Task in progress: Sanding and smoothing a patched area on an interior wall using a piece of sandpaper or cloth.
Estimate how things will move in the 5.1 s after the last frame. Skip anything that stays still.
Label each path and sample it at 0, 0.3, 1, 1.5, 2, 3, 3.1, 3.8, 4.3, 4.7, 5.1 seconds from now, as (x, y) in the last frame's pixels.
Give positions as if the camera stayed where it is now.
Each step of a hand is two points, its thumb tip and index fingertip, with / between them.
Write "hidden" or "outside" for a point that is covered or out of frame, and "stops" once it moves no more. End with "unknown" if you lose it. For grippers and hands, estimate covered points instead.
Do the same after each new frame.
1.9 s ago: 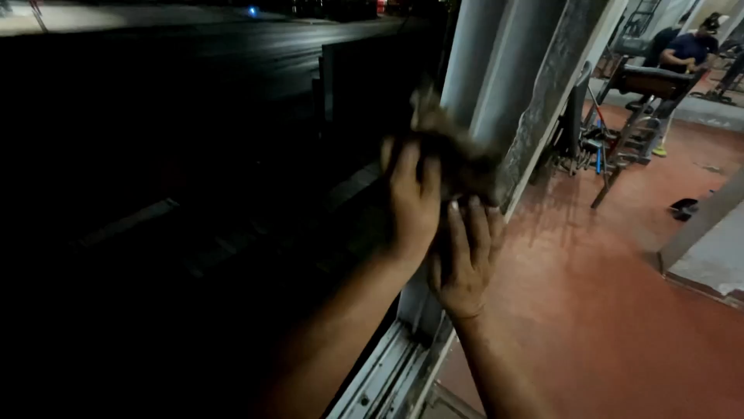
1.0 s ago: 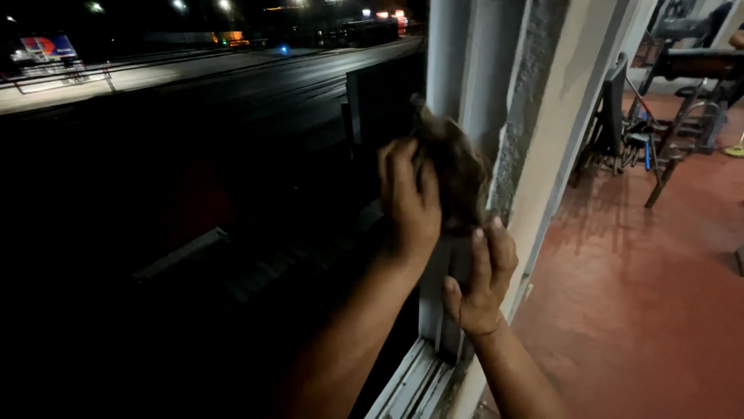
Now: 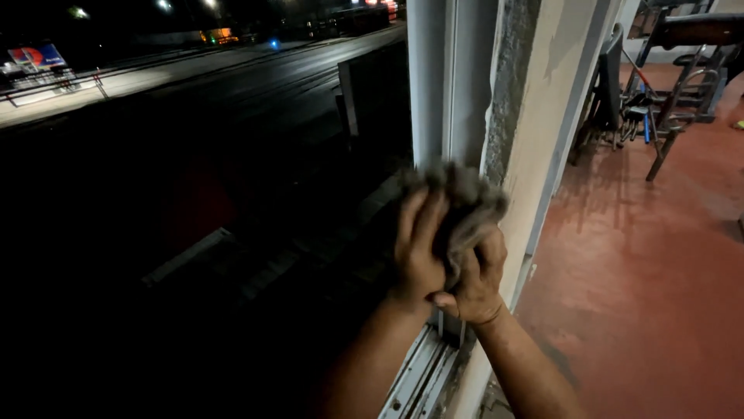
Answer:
gray-brown cleaning cloth: (457, 212) (430, 220) (442, 229) (518, 79) (519, 90) outside outside (487, 2) outside outside outside
left hand: (449, 226)/(439, 195) (416, 223)/(413, 207) (442, 239)/(441, 221) (513, 123)/(496, 93) (490, 39)/(477, 7) (481, 63)/outside (482, 65)/(445, 1) (495, 86)/(454, 29) (515, 87)/(461, 30) (507, 90)/(462, 33) (507, 103)/(463, 35)
right hand: (433, 303)/(451, 236) (439, 295)/(459, 235) (440, 287)/(474, 221) (527, 143)/(558, 90) (500, 121)/(541, 77) (534, 30)/(546, 2) (522, 31)/outside outside outside outside outside

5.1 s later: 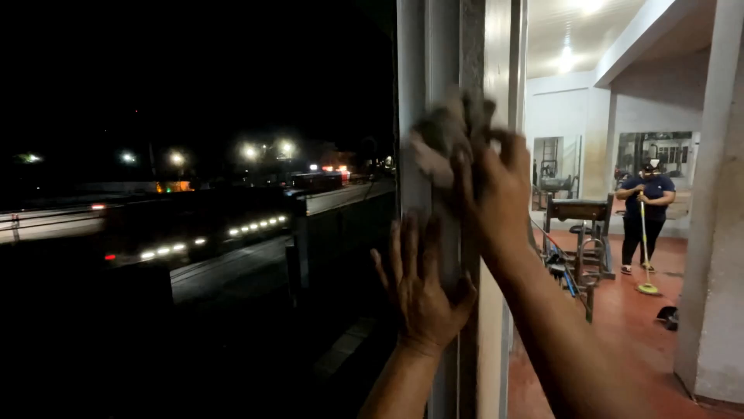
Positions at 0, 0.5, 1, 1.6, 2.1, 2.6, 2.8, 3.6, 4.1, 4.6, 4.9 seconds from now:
gray-brown cleaning cloth: (452, 142) (442, 138) (437, 150) (412, 116) (420, 79) (403, 102) (413, 134) (416, 70) (444, 146) (457, 282) (472, 247)
left hand: (472, 273)/(429, 220) (470, 274)/(426, 220) (467, 269)/(423, 220) (468, 272)/(423, 222) (474, 269)/(427, 221) (470, 275)/(417, 227) (473, 276)/(420, 227) (470, 273)/(424, 229) (471, 271)/(414, 230) (466, 263)/(397, 231) (488, 281)/(407, 234)
right hand: (462, 157)/(470, 141) (429, 167)/(443, 133) (428, 175)/(439, 151) (396, 145)/(416, 103) (406, 110)/(431, 90) (417, 119)/(408, 93) (416, 148)/(410, 123) (406, 98)/(409, 52) (440, 164)/(449, 127) (479, 286)/(466, 258) (486, 265)/(489, 231)

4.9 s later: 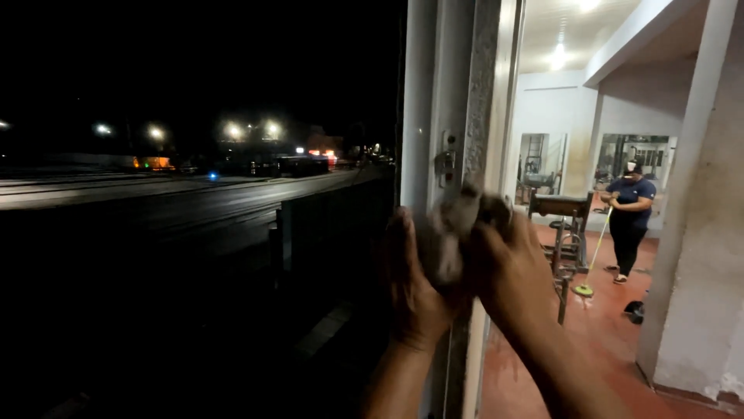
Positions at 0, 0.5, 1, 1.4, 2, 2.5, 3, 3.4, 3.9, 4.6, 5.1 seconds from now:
gray-brown cleaning cloth: (463, 235) (461, 242) (428, 212) (436, 213) (464, 194) (516, 165) (569, 165) (576, 171) (575, 126) (598, 153) (593, 139)
left hand: (476, 267)/(404, 219) (478, 269)/(424, 226) (461, 249)/(442, 223) (434, 286)/(400, 245) (475, 261)/(462, 205) (518, 251)/(523, 180) (561, 244)/(577, 179) (571, 234)/(590, 180) (571, 194)/(595, 136) (602, 209)/(617, 160) (595, 197)/(618, 148)
right hand: (475, 252)/(479, 221) (471, 245)/(481, 224) (426, 220)/(447, 183) (441, 214)/(454, 185) (480, 203)/(494, 166) (532, 184)/(539, 150) (571, 184)/(583, 152) (571, 196)/(575, 165) (558, 158)/(563, 120) (579, 176)/(589, 137) (571, 167)/(581, 129)

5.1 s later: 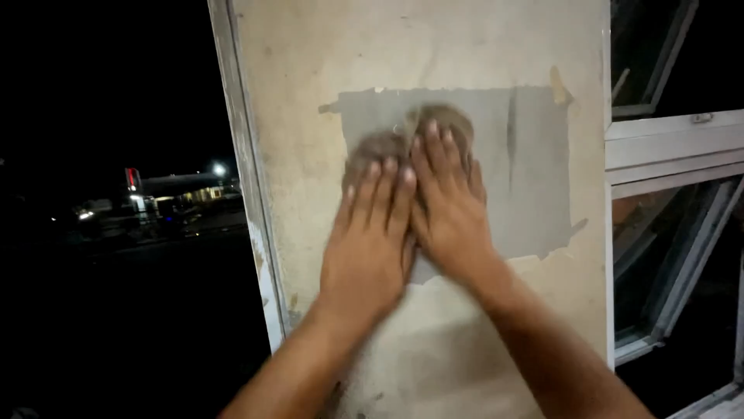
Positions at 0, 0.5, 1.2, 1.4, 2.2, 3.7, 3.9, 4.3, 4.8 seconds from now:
gray-brown cleaning cloth: (410, 154) (379, 97) (353, 78) (361, 161) (348, 113) (435, 132) (408, 107) (358, 92) (304, 99)
left hand: (410, 230)/(403, 168) (385, 180)/(361, 111) (352, 157)/(326, 89) (353, 239)/(332, 179) (344, 181)/(321, 119) (386, 209)/(411, 162) (326, 168)/(327, 118) (291, 137)/(233, 98) (291, 159)/(213, 109)
right hand: (412, 188)/(420, 138) (370, 142)/(377, 77) (344, 119)/(354, 57) (352, 202)/(360, 144) (341, 148)/(348, 90) (396, 167)/(426, 106) (361, 127)/(404, 62) (323, 108)/(344, 42) (290, 151)/(276, 101)

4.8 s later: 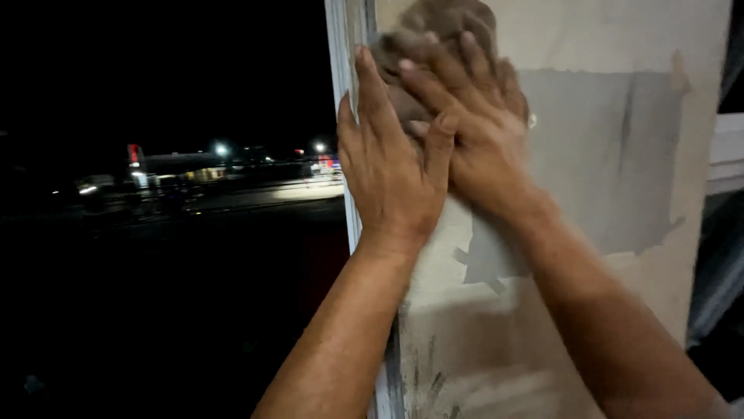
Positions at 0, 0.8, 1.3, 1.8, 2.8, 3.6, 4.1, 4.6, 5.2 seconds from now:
gray-brown cleaning cloth: (442, 64) (502, 117) (600, 96) (647, 101) (713, 111) (704, 154) (689, 179) (699, 174) (715, 113)
left hand: (452, 128)/(363, 69) (500, 136)/(444, 62) (534, 141)/(481, 85) (626, 150)/(601, 87) (701, 144)/(680, 83) (724, 178)/(708, 108) (706, 173)/(683, 113) (709, 171)/(690, 109) (733, 165)/(691, 108)
right hand: (411, 123)/(411, 65) (484, 159)/(490, 108) (558, 123)/(596, 75) (612, 136)/(637, 88) (669, 132)/(702, 91) (676, 177)/(704, 135) (670, 199)/(705, 161) (677, 195)/(715, 154) (691, 140)/(733, 95)

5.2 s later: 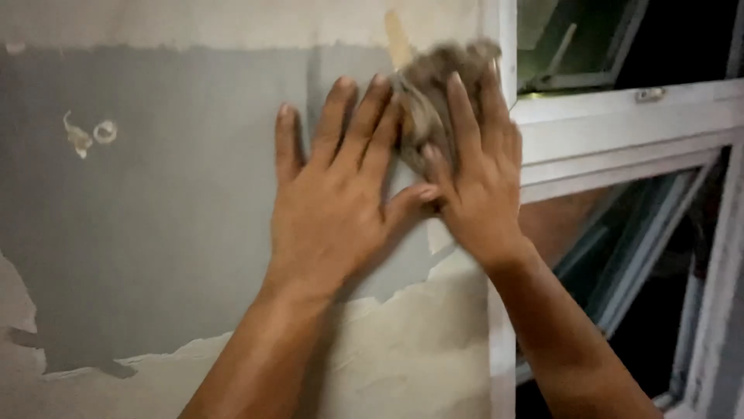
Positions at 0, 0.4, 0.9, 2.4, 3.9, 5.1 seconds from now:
gray-brown cleaning cloth: (448, 107) (462, 115) (471, 47) (518, 98) (516, 157) (513, 161)
left hand: (435, 188)/(392, 105) (469, 114)/(420, 45) (519, 145)/(465, 42) (536, 139)/(513, 54) (559, 166)/(532, 98) (555, 140)/(513, 88)
right hand: (431, 145)/(459, 80) (461, 160)/(485, 93) (456, 88)/(491, 14) (471, 124)/(485, 67) (492, 189)/(499, 155) (497, 192)/(505, 160)

